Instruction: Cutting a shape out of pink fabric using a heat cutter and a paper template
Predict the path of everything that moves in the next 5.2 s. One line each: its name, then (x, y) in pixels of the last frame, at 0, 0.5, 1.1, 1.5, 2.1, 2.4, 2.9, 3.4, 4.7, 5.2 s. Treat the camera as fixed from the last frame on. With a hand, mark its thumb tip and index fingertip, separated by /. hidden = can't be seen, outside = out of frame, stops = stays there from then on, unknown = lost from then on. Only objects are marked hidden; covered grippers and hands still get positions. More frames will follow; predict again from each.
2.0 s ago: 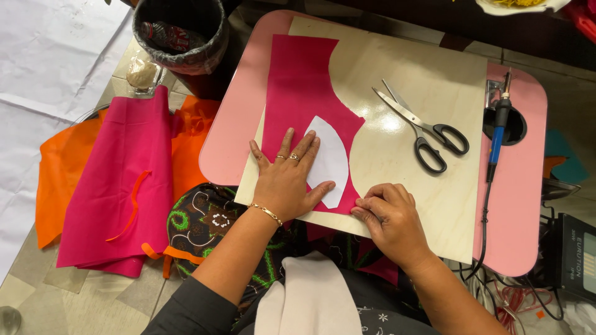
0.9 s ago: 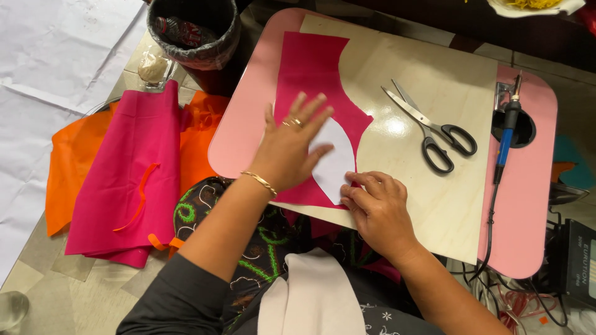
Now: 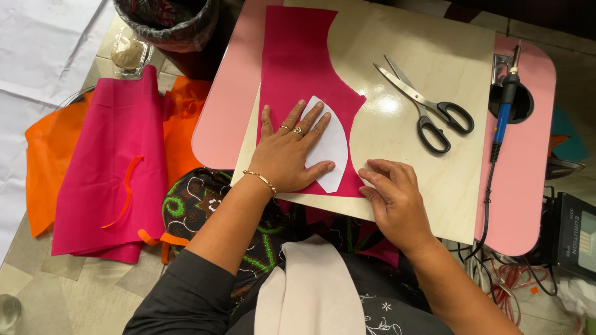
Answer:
left hand: (334, 164)/(330, 115) (332, 165)/(331, 117) (333, 165)/(334, 119) (332, 163)/(337, 119) (331, 161)/(338, 119) (330, 161)/(340, 121) (331, 163)/(340, 124) (331, 164)/(339, 124) (332, 166)/(338, 123) (328, 168)/(319, 106)
right hand: (362, 186)/(360, 171) (360, 187)/(360, 174) (360, 188)/(359, 175) (359, 189)/(358, 176) (359, 189)/(357, 176) (359, 190)/(358, 176) (360, 190)/(357, 176) (360, 190)/(357, 176) (530, 151)/(533, 148) (498, 120)/(518, 120)

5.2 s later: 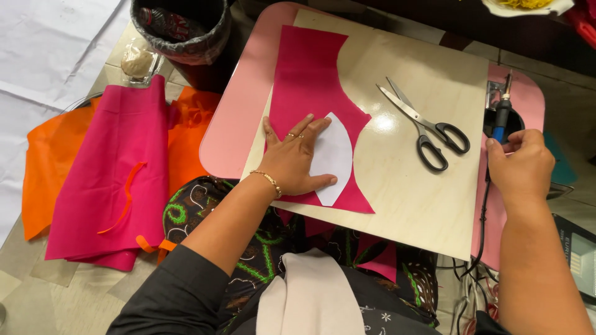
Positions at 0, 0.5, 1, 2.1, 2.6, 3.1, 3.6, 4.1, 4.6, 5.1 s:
blue and black heat cutter: (500, 124) (522, 125) (588, 187) (395, 133) (394, 122) (389, 115) (384, 115) (383, 116) (384, 118) (385, 125)
left hand: (333, 180)/(326, 121) (336, 183)/(335, 127) (332, 180)/(334, 139) (334, 181)/(333, 123) stops
right hand: (493, 142)/(512, 141) (516, 143)/(532, 137) (595, 210)/(576, 220) (400, 160)/(397, 152) (399, 154)/(396, 147) (398, 155)/(397, 143) (396, 154)/(394, 144) (396, 155)/(392, 144) (397, 157)/(393, 145) (397, 161)/(393, 150)

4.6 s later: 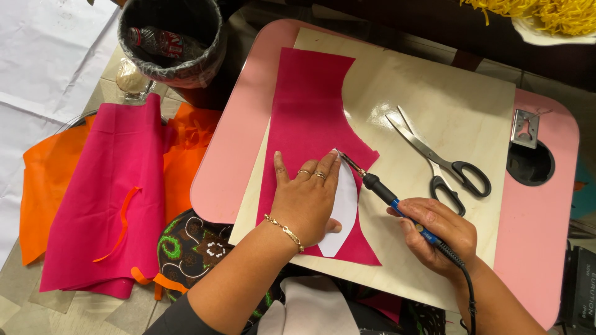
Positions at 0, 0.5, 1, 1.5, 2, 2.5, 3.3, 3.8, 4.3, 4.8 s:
blue and black heat cutter: (393, 201) (394, 207) (398, 215) (401, 222) (403, 226) (403, 233) (404, 243) (404, 249) (403, 257) (402, 263)
left hand: (339, 226)/(337, 157) (339, 226)/(337, 158) (339, 226)/(337, 158) (339, 226)/(337, 158) (339, 226)/(339, 162) (338, 227)/(344, 172) (338, 226)/(350, 180) (338, 227)/(349, 183) (338, 227)/(348, 187) (338, 227)/(348, 191)
right hand: (407, 219)/(403, 205) (407, 224)/(402, 212) (409, 232)/(406, 219) (413, 241)/(410, 228) (415, 245)/(411, 232) (415, 252)/(413, 239) (416, 265)/(413, 250) (415, 270)/(413, 255) (414, 280)/(412, 267) (412, 286)/(409, 272)

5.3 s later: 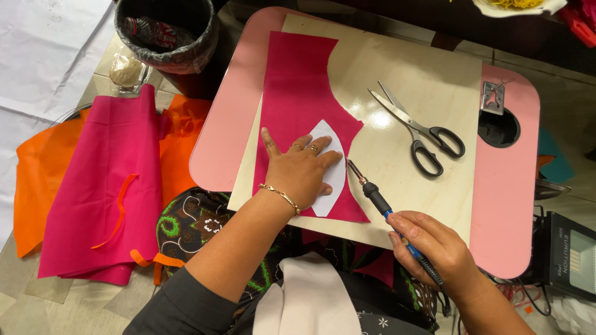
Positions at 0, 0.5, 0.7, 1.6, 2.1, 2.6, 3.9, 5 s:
white paper template: (327, 168) (326, 168) (327, 168) (326, 168) (326, 168) (326, 167) hidden (337, 142)
pink fabric piece with curved cut edges: (301, 118) (301, 118) (301, 118) (301, 118) (301, 118) (301, 118) hidden (305, 99)
blue and black heat cutter: (386, 212) (386, 217) (385, 219) (381, 212) (381, 216) (380, 221) (392, 184) (389, 191)
right hand: (393, 233)/(392, 219) (391, 238)/(390, 224) (391, 241)/(390, 225) (386, 233)/(386, 218) (388, 237)/(386, 222) (384, 242)/(383, 228) (396, 202)/(394, 193) (394, 212)/(394, 196)

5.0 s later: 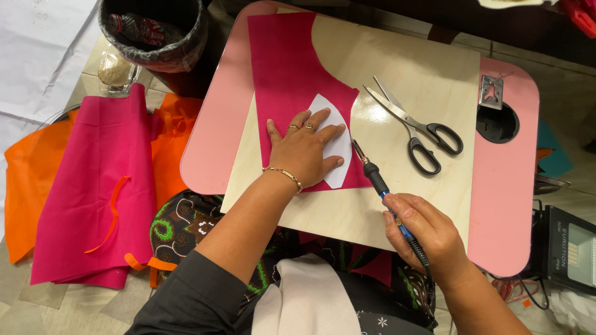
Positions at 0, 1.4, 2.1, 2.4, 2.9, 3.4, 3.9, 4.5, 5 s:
blue and black heat cutter: (384, 193) (382, 198) (381, 209) (380, 213) (383, 203) (381, 185) (380, 186) (382, 199) (382, 208)
right hand: (389, 214)/(389, 198) (385, 217)/(385, 202) (384, 229)/(385, 213) (380, 233)/(383, 217) (384, 223)/(387, 207) (381, 203)/(380, 190) (380, 203)/(379, 192) (384, 218)/(384, 203) (384, 228)/(384, 214)

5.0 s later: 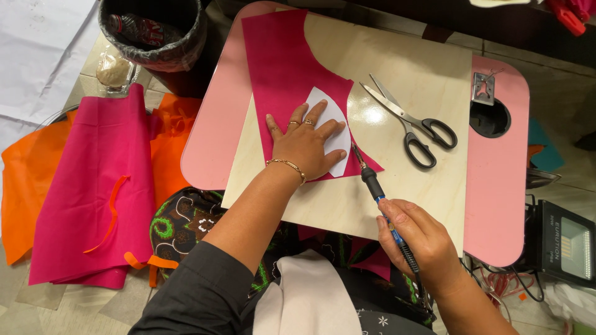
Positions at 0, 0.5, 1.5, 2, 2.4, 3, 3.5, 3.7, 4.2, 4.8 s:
blue and black heat cutter: (380, 198) (379, 207) (376, 211) (441, 191) (416, 215) (378, 212) (374, 210) (373, 210) (365, 219) (360, 224)
left hand: (343, 153)/(342, 128) (343, 153)/(341, 128) (339, 166)/(341, 127) (338, 164)/(343, 132) (337, 169)/(344, 130) stops
right hand: (383, 217)/(383, 204) (381, 228)/(381, 212) (378, 231)/(379, 216) (457, 207)/(450, 200) (414, 210)/(414, 224) (376, 210)/(383, 205) (370, 209)/(378, 204) (366, 210)/(372, 204) (362, 215)/(368, 210) (357, 222)/(363, 216)

